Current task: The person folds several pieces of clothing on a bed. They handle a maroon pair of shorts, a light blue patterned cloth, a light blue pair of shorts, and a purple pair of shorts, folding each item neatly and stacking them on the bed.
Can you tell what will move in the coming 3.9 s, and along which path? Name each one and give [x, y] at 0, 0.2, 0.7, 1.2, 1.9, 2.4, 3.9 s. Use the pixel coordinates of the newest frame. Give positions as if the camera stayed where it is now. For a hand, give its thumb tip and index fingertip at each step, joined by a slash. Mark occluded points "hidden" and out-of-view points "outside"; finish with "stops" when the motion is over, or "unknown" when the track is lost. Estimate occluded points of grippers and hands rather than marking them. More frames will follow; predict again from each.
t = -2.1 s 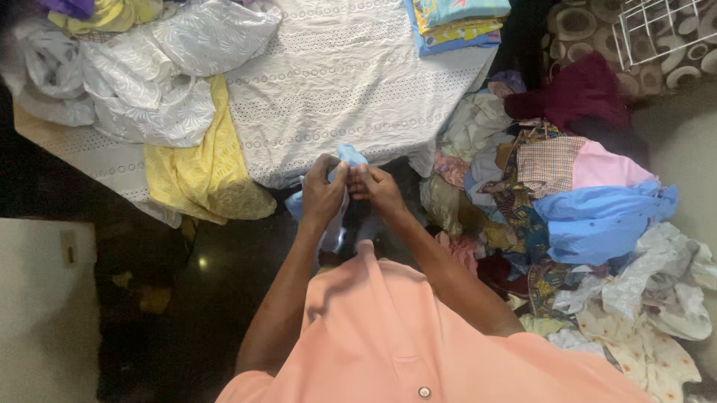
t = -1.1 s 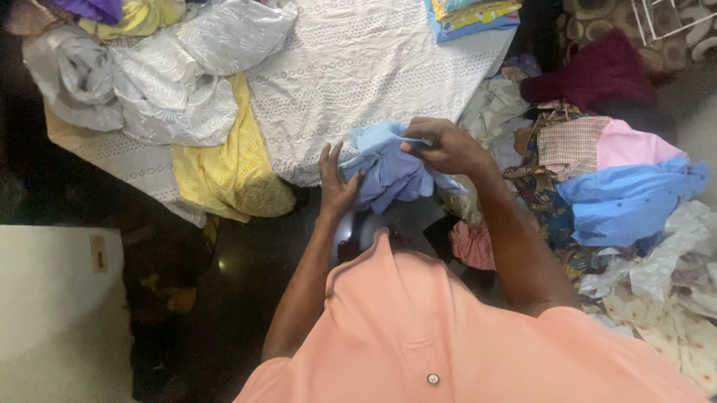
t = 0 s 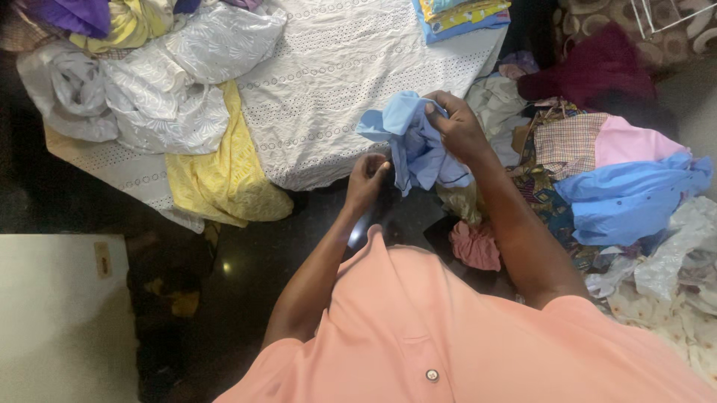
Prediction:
light blue short-sleeved shirt: [414, 143] [418, 144] [396, 157] [359, 156] [341, 93] [334, 78] [329, 53]
left hand: [388, 164]/[382, 157] [401, 165]/[394, 157] [333, 135]/[334, 130] [297, 143]/[295, 134] [255, 48]/[251, 41] [246, 20]/[245, 18] [228, 22]/[218, 24]
right hand: [424, 106]/[415, 110] [434, 108]/[424, 111] [452, 126]/[453, 122] [426, 110]/[429, 106] [415, 41]/[419, 33] outside [279, 8]/outside

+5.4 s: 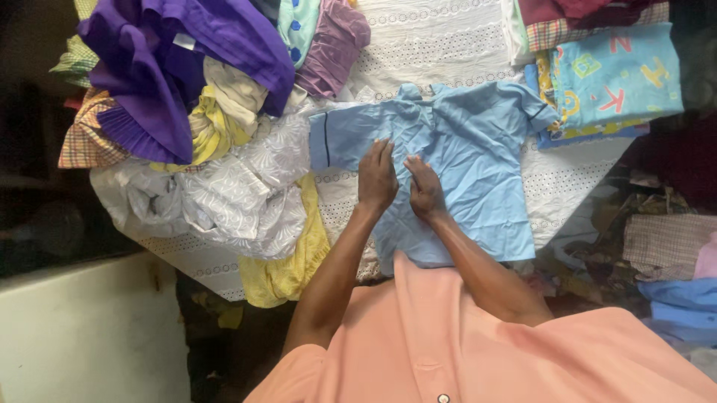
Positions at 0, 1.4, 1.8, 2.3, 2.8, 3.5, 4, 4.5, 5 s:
light blue short-sleeved shirt: [450, 174] [448, 191] [448, 191] [451, 185] [448, 169] [451, 167] [467, 179] [455, 177] [456, 185]
left hand: [389, 160]/[387, 142] [429, 241]/[413, 219] [450, 236]/[430, 216] [472, 197]/[464, 191] [473, 181]/[461, 178] [472, 170]/[460, 170] [586, 92]/[579, 87] [554, 96]/[552, 92] [516, 94]/[512, 89]
right hand: [414, 178]/[405, 160] [513, 236]/[516, 214] [521, 236]/[525, 216] [562, 155]/[570, 136] [557, 114]/[559, 100] [592, 74]/[606, 63] [591, 88]/[619, 47] [546, 176]/[555, 167] [539, 182]/[544, 181]

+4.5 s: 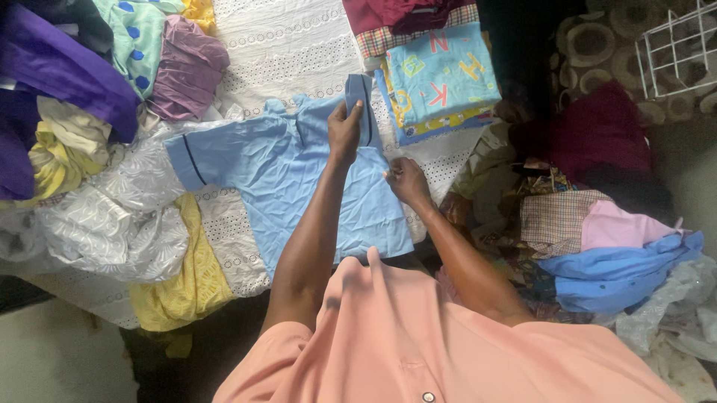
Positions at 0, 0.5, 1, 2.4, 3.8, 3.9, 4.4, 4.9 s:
light blue short-sleeved shirt: [311, 185] [318, 191] [294, 195] [297, 203] [287, 209] [287, 209] [300, 196] [287, 188]
left hand: [360, 103]/[363, 99] [340, 103]/[343, 98] [279, 120]/[288, 124] [318, 154]/[317, 126] [289, 237]/[281, 225] [276, 223]/[267, 211] [264, 158]/[251, 153] [259, 148]/[253, 149]
right hand: [386, 174]/[394, 165] [370, 182]/[376, 180] [331, 204]/[334, 196] [318, 230]/[322, 216] [319, 254]/[322, 243] [309, 240]/[311, 227] [303, 141]/[306, 116] [276, 137]/[288, 104]

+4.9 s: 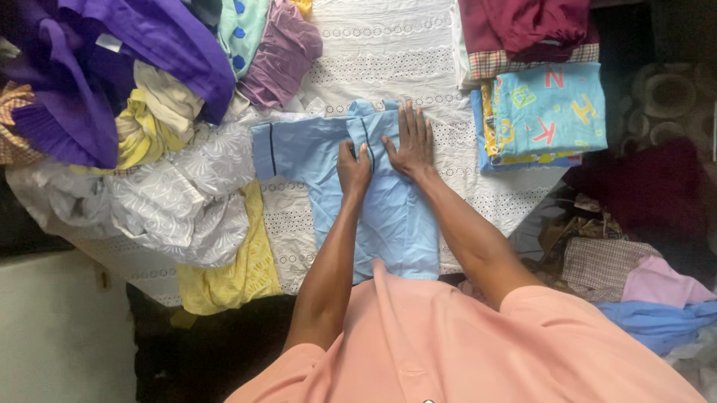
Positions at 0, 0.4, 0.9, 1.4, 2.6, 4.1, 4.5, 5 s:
light blue short-sleeved shirt: [379, 190] [367, 193] [376, 191] [375, 194] [361, 196] [395, 194] [390, 192] [389, 210]
left hand: [365, 145]/[356, 145] [404, 155]/[399, 139] [406, 187]/[400, 170] [344, 193]/[334, 180] [264, 163]/[252, 153] [403, 140]/[400, 131] [369, 210]/[366, 205] [343, 257]/[341, 250]
right hand: [383, 137]/[403, 106] [411, 130]/[425, 110] [410, 155]/[412, 133] [406, 161]/[414, 138] [302, 230]/[321, 221] [376, 217]/[392, 215] [378, 227]/[384, 221] [380, 242]/[385, 230]

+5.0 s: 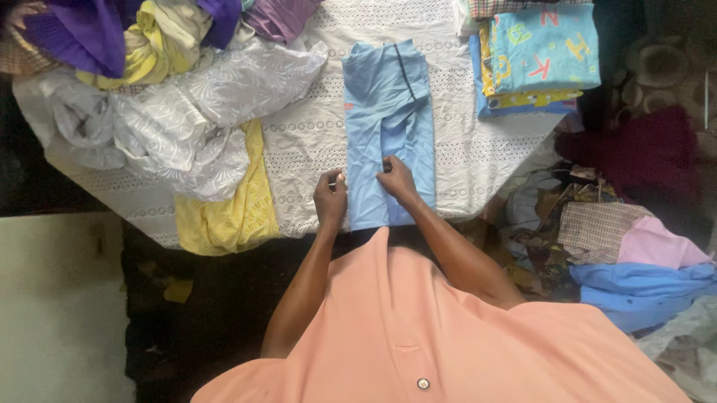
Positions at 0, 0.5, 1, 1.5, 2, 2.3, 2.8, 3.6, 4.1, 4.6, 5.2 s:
light blue short-sleeved shirt: [388, 137] [389, 139] [391, 142] [393, 139] [386, 120] [394, 120] [396, 121] [388, 109] [390, 116] [388, 124] [387, 134]
left hand: [342, 178]/[340, 174] [355, 216]/[346, 210] [353, 212]/[347, 206] [355, 166]/[350, 162] [357, 142]/[350, 140] [360, 98]/[354, 93] [376, 59]/[370, 53] [362, 42]/[358, 54] [359, 48]/[357, 50] [349, 140]/[341, 136] [361, 202]/[350, 195]
right hand: [378, 173]/[384, 163] [375, 212]/[376, 213] [390, 210]/[392, 212] [425, 117]/[426, 116] [415, 71]/[420, 78] [427, 81]/[430, 89] [423, 69]/[429, 74] [390, 103]/[388, 88] [412, 96]/[415, 94] [432, 133]/[437, 132] [424, 195]/[438, 185]

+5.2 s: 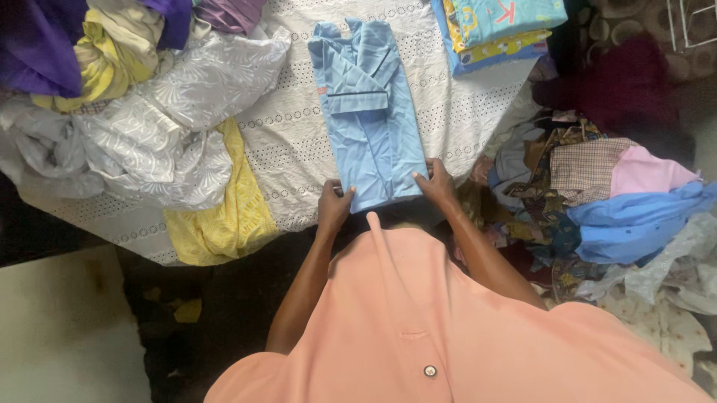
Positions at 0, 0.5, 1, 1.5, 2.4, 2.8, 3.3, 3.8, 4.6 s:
light blue short-sleeved shirt: [367, 118] [372, 105] [370, 96] [368, 95] [374, 106] [375, 126] [362, 110] [365, 101] [366, 113]
left hand: [353, 189]/[341, 185] [346, 163]/[350, 157] [341, 139]/[339, 140] [369, 170]/[355, 149] [345, 167]/[348, 159] [337, 130]/[336, 126] [328, 93]/[313, 84] [362, 109]/[349, 83] [340, 127]/[320, 130]
right hand: [414, 173]/[427, 161] [440, 148]/[427, 146] [414, 129]/[424, 113] [416, 157]/[417, 145] [431, 151]/[427, 148] [418, 105]/[417, 103] [388, 84]/[393, 66] [372, 104]/[377, 73] [371, 117]/[379, 96]

